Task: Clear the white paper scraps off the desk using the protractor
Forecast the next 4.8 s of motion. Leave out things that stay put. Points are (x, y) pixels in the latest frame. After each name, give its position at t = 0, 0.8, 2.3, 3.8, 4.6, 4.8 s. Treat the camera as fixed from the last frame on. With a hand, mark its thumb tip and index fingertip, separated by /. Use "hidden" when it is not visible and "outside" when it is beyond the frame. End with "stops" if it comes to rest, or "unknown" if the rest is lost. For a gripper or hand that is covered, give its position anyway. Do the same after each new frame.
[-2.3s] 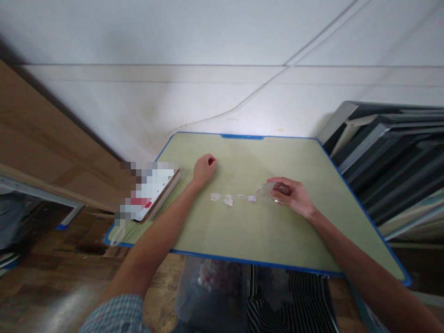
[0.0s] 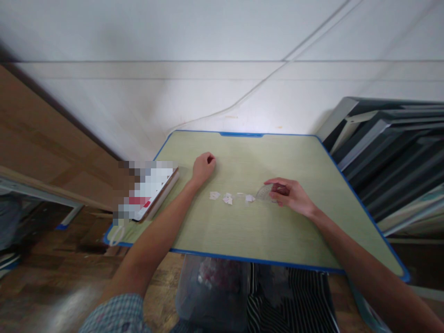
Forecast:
clear plastic protractor: (267, 193) (271, 190) (274, 193) (272, 204) stops
narrow white paper scrap: (253, 195) (253, 195) (253, 195) (261, 217) (264, 226) (264, 226)
tiny white paper scrap: hidden hidden (261, 198) (263, 212) (262, 209) (263, 212)
right hand: (268, 195)/(264, 186) (270, 192)/(266, 185) (275, 194)/(269, 185) (273, 206)/(265, 199) (273, 202)/(268, 194) (273, 203)/(267, 195)

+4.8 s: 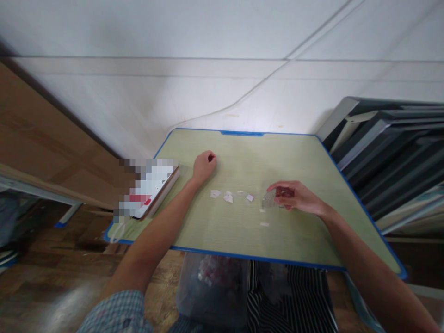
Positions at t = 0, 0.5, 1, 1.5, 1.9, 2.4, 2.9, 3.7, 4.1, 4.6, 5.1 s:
clear plastic protractor: (271, 201) (271, 218) (271, 219) (276, 234) (278, 243) (276, 242) (267, 193) (267, 197) (267, 191) stops
narrow white paper scrap: (264, 224) (269, 234) (269, 234) (277, 250) (280, 260) hidden hidden hidden hidden hidden hidden
right hand: (273, 201)/(267, 193) (275, 217)/(264, 211) (275, 218)/(265, 213) (280, 233)/(268, 229) (280, 242)/(268, 238) (279, 243)/(267, 237) (269, 194)/(265, 185) (269, 199)/(264, 191) (269, 193)/(265, 183) (269, 190)/(265, 182) (273, 189)/(268, 181)

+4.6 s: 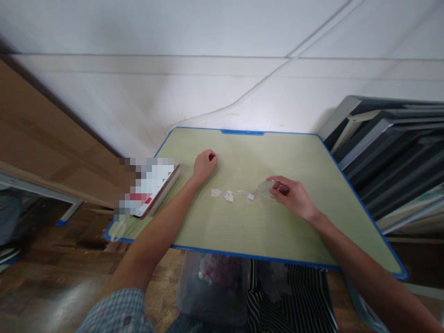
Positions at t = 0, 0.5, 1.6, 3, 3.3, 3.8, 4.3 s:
clear plastic protractor: (266, 189) (269, 188) (266, 206) (266, 202) (267, 197) (266, 200) (266, 201)
pinkish paper scrap: hidden (257, 191) (255, 209) (256, 208) (257, 207) (256, 210) (257, 212)
right hand: (270, 189)/(265, 182) (274, 188)/(269, 180) (268, 206)/(261, 200) (268, 202)/(262, 196) (269, 198)/(263, 191) (268, 200)/(262, 194) (268, 201)/(262, 195)

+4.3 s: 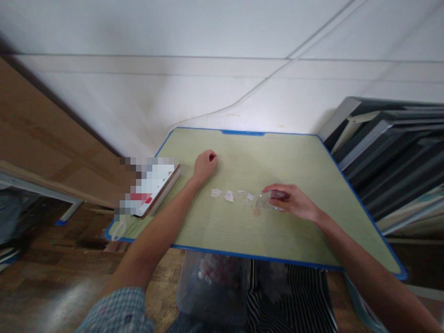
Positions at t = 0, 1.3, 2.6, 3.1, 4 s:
clear plastic protractor: (266, 202) (263, 216) (261, 218) (255, 222) (249, 223)
pinkish paper scrap: (257, 212) (258, 228) (252, 231) (247, 241) (247, 242)
right hand: (268, 202)/(262, 196) (266, 215)/(260, 211) (264, 217)/(257, 211) (259, 223)/(251, 217) (254, 224)/(247, 215)

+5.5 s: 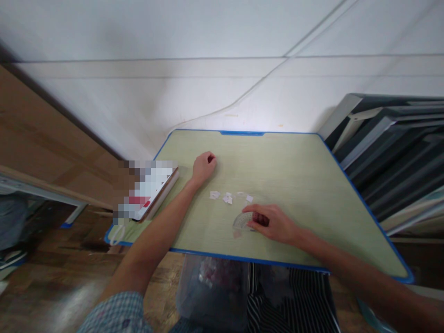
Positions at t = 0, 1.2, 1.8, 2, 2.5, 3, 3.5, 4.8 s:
clear plastic protractor: (243, 222) (236, 241) (234, 247) (234, 251) (251, 217) (266, 185) (263, 192) (275, 226)
pinkish paper scrap: (237, 234) (235, 252) (235, 257) hidden hidden hidden hidden hidden
square white paper scrap: (249, 199) (249, 199) (249, 199) (249, 199) (249, 199) (249, 199) (249, 199) (273, 239)
right hand: (248, 224)/(241, 215) (240, 246)/(232, 232) (239, 253)/(229, 239) (240, 256)/(229, 245) (259, 228)/(246, 204) (268, 191)/(269, 176) (265, 196)/(262, 185) (282, 228)/(268, 219)

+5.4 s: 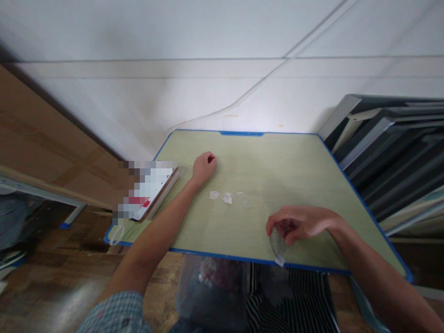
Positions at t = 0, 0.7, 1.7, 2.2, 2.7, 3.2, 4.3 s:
clear plastic protractor: (278, 243) (270, 232) (248, 215) (247, 223) (241, 233) (237, 242) (236, 245)
right hand: (286, 247)/(269, 239) (279, 238)/(263, 224) (254, 222)/(252, 211) (253, 230)/(250, 220) (250, 239)/(244, 229) (246, 248)/(238, 236) (245, 254)/(236, 238)

